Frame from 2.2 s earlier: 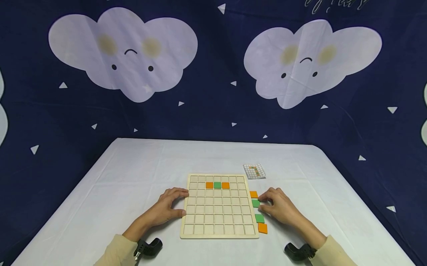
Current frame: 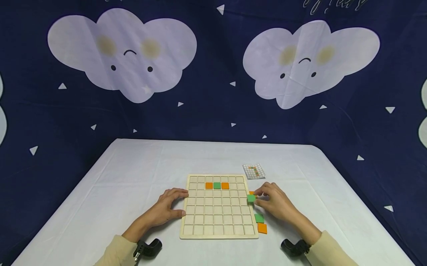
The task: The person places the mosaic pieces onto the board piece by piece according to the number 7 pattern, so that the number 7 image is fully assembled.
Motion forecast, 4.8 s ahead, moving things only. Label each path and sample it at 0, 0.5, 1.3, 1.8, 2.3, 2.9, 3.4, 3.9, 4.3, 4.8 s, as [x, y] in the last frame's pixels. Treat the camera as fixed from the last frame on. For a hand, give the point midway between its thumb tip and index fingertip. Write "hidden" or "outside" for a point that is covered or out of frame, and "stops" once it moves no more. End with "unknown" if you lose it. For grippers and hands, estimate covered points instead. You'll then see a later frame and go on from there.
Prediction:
green square mosaic tile: [252, 198] [242, 194] [229, 190] [226, 189] stops
right hand: [255, 199] [246, 196] [233, 191] [229, 190] [229, 192] [228, 193] [228, 192] [232, 189] [238, 189] [246, 191]

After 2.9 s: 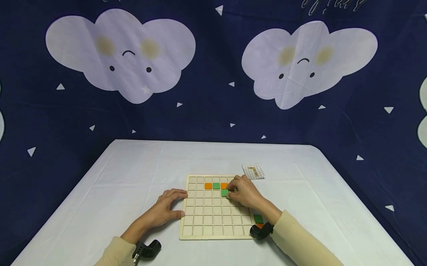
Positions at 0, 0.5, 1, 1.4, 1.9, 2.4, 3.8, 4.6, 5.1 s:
right hand: [228, 194] [228, 193] [231, 190] [237, 189] [245, 192] [251, 193] [255, 196] stops

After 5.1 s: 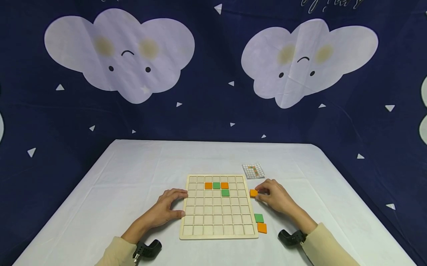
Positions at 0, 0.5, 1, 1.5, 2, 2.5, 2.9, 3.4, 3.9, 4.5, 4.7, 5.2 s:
orange square mosaic tile: [254, 193] [251, 192] [246, 193] [240, 195] [234, 198] [229, 199] [227, 199] stops
right hand: [257, 194] [254, 193] [250, 195] [243, 197] [237, 199] [233, 200] [231, 200] [229, 200] [228, 201] [228, 201] [229, 200] [232, 198]

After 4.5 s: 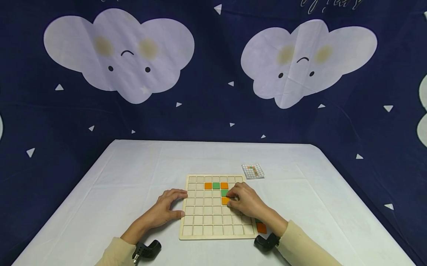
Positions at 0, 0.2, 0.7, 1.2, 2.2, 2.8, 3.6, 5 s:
right hand: [228, 201] [228, 200] [232, 198] [238, 197] [251, 202] [256, 208] [260, 214] [259, 213]

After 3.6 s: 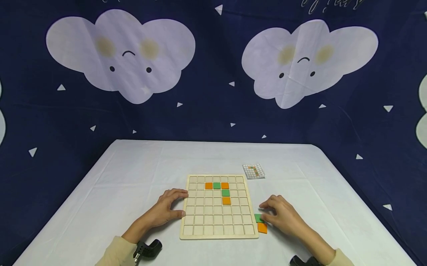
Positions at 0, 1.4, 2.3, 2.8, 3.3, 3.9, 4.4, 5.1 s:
green square mosaic tile: [259, 218] [257, 212] [258, 211] [254, 204] [246, 202] [236, 204] [230, 207] [228, 209]
right hand: [261, 213] [260, 213] [261, 212] [256, 206] [248, 204] [238, 205] [233, 208] [231, 209]

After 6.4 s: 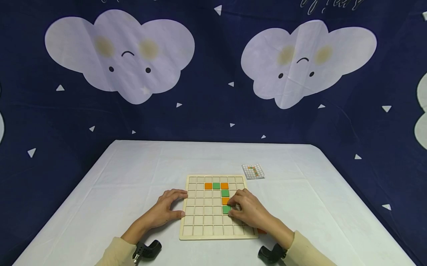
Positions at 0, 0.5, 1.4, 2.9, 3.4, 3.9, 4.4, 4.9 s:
orange square mosaic tile: [262, 232] [262, 232] [262, 232] [262, 228] [262, 228] [262, 225] [255, 219] [246, 216]
right hand: [229, 210] [234, 209] [249, 215] [263, 229] [264, 229] [265, 227] [258, 221] [249, 218]

